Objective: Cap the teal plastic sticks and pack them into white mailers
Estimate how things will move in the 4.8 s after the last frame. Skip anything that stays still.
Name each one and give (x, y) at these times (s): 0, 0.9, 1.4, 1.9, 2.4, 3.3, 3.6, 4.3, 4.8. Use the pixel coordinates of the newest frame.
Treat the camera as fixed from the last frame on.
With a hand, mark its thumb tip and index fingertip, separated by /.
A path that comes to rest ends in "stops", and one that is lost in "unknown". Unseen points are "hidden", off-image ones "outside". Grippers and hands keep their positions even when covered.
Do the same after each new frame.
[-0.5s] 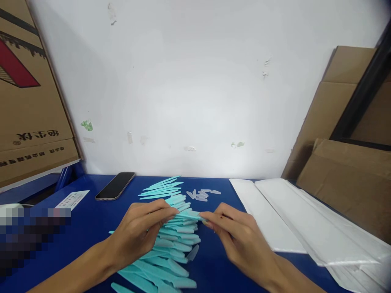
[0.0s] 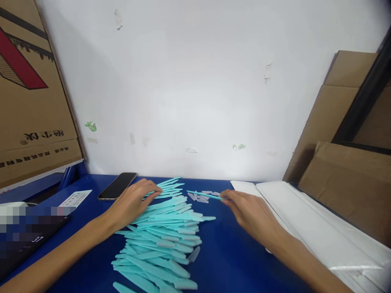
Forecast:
teal plastic stick: (208, 195) (208, 209) stops
teal plastic stick: hidden (162, 197) (161, 196) (177, 188) (189, 204) (189, 204) (192, 210) (199, 194) (220, 193)
clear plastic cap: (222, 199) (225, 208) (226, 214) stops
clear plastic cap: hidden hidden (220, 203) (214, 196) (208, 204) (206, 205) (207, 211) (215, 198) hidden
left hand: (161, 192)/(165, 192) (155, 195)/(155, 199) (152, 195)/(152, 201) (158, 189)/(160, 189) (167, 202)/(171, 202) (168, 203)/(172, 202) (172, 210)/(179, 208) (161, 192)/(165, 189) (153, 193)/(153, 195)
right hand: (225, 200)/(220, 200) (220, 208)/(214, 194) (224, 204)/(218, 206) (219, 201)/(211, 196) (216, 207)/(206, 203) (215, 209)/(204, 204) (216, 214)/(203, 207) (220, 201)/(213, 198) (228, 195)/(227, 198)

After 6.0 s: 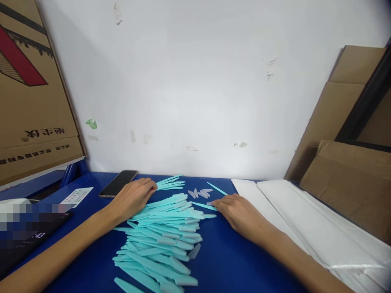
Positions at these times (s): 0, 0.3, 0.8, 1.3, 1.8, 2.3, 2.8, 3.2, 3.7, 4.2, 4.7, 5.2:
teal plastic stick: (165, 189) (173, 187) (182, 194) (189, 198) (191, 201) (192, 208) (195, 211) (195, 208) (221, 190) (219, 195) (214, 190) (214, 190)
clear plastic cap: (210, 203) (214, 204) (209, 200) (209, 201) (209, 203) (206, 211) (208, 213) (206, 210) hidden hidden hidden hidden
left hand: (155, 188)/(156, 191) (158, 189)/(160, 192) (165, 194)/(167, 195) (166, 197)/(169, 198) (160, 196)/(170, 199) (170, 205)/(180, 204) (174, 208)/(183, 208) (169, 204)/(182, 202) (151, 187)/(156, 185) (155, 191)/(159, 189) stops
right hand: (218, 207)/(210, 207) (220, 204)/(218, 210) (217, 205)/(211, 203) (216, 206)/(210, 203) (215, 208)/(210, 206) (214, 215)/(207, 213) (216, 215)/(208, 213) (213, 214)/(207, 209) (230, 195)/(230, 195) (226, 194)/(228, 200) (209, 213)/(201, 195) (212, 209)/(203, 206)

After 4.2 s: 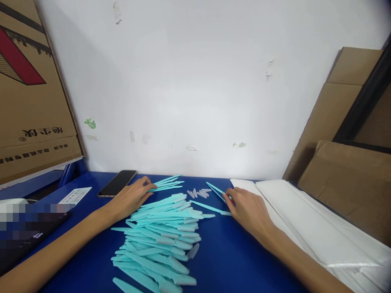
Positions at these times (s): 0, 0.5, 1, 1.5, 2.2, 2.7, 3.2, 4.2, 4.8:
teal plastic stick: hidden hidden (167, 189) (167, 189) (166, 189) (166, 188) (181, 186) (189, 198) (189, 206)
clear plastic cap: hidden hidden (204, 201) (207, 200) (210, 202) (211, 204) (213, 195) (209, 201) (206, 210)
left hand: (154, 191)/(158, 189) (152, 191)/(156, 192) (153, 190)/(156, 189) (154, 191)/(156, 193) (150, 190)/(151, 192) (151, 189)/(150, 193) (158, 188)/(160, 187) (164, 196)/(167, 195) (169, 204)/(175, 202)
right hand: (225, 194)/(227, 200) (208, 212)/(200, 195) (211, 209)/(202, 206) (213, 207)/(208, 213) (216, 204)/(209, 200) (215, 203)/(210, 206) (216, 199)/(211, 198) (214, 203)/(209, 201) (211, 214)/(205, 208)

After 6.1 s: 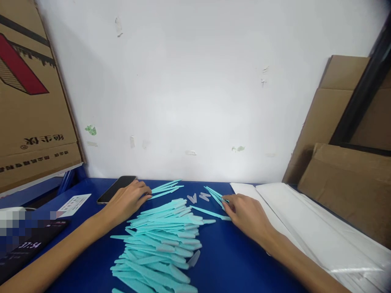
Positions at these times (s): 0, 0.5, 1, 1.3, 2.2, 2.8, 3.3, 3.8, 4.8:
teal plastic stick: (219, 196) (217, 199) (210, 193) (210, 193) (210, 193) (210, 193) (210, 193) (210, 193) hidden
teal plastic stick: (163, 194) (163, 194) (163, 194) (166, 193) (166, 192) (178, 192) (187, 200) (192, 208) (205, 199)
clear plastic cap: hidden hidden hidden hidden (209, 203) (209, 199) (206, 203) (207, 211) (221, 203)
left hand: (151, 195)/(150, 196) (149, 197)/(149, 201) (149, 195)/(146, 201) (150, 193)/(148, 198) (150, 194)/(151, 198) (157, 194)/(160, 192) (161, 198)/(165, 197) (163, 205)/(176, 204) (150, 191)/(153, 191)
right hand: (225, 202)/(222, 200) (222, 205)/(220, 201) (209, 215)/(202, 199) (208, 216)/(200, 201) (217, 209)/(209, 212) (216, 203)/(211, 197) (213, 208)/(209, 204) (213, 213)/(205, 210) (219, 203)/(217, 202)

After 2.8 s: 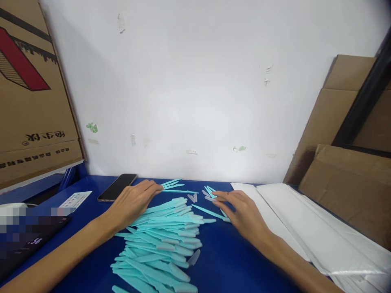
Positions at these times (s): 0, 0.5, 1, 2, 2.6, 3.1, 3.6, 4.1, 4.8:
teal plastic stick: (179, 191) (188, 199) (193, 207) (206, 199) (203, 206) stops
teal plastic stick: hidden hidden hidden (168, 188) (168, 188) (168, 188) (168, 189) (167, 195) (180, 192)
clear plastic cap: (210, 199) (206, 203) (208, 210) (222, 202) (219, 212) (218, 212) (218, 212) (217, 212) hidden
left hand: (158, 192)/(161, 191) (162, 197)/(166, 195) (164, 203)/(177, 203) (151, 190)/(153, 190) (152, 193)/(158, 191) (153, 193)/(157, 192) (152, 193)/(153, 196) (139, 195)/(147, 198) (158, 193)/(158, 198)
right hand: (217, 202)/(212, 197) (214, 207)/(210, 203) (214, 212)/(206, 209) (220, 203)/(218, 202) (218, 208)/(214, 211) (219, 208)/(214, 211) (217, 201)/(213, 203) (204, 198)/(204, 191) (210, 202)/(212, 207)

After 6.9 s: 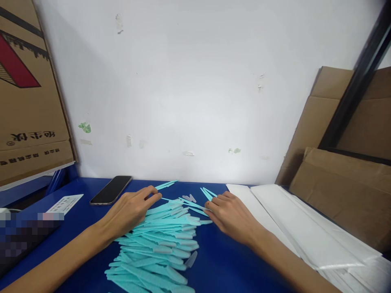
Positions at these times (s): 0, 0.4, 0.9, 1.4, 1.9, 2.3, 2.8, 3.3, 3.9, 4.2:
teal plastic stick: (178, 202) (181, 197) (182, 203) (181, 202) (208, 196) (207, 195) (200, 192) stops
teal plastic stick: hidden hidden hidden hidden (162, 187) (162, 187) (160, 195) (159, 193) (171, 192) (173, 191)
clear plastic cap: hidden (200, 200) (199, 207) (199, 209) hidden hidden hidden hidden hidden hidden
left hand: (141, 198)/(160, 198) (154, 196)/(162, 192) (157, 199)/(164, 200) (159, 195)/(164, 191) (141, 199)/(157, 191) (141, 199)/(157, 194) (151, 199)/(152, 202) (142, 194)/(149, 197) (156, 196)/(160, 195) (156, 196)/(161, 193)
right hand: (207, 209)/(210, 214) (208, 203)/(206, 204) (207, 208)/(204, 211) (203, 209)/(202, 212) (217, 195)/(220, 202) (215, 195)/(216, 200) (199, 215)/(189, 200) (205, 205)/(198, 206) (206, 203)/(200, 202) (207, 201)/(202, 196)

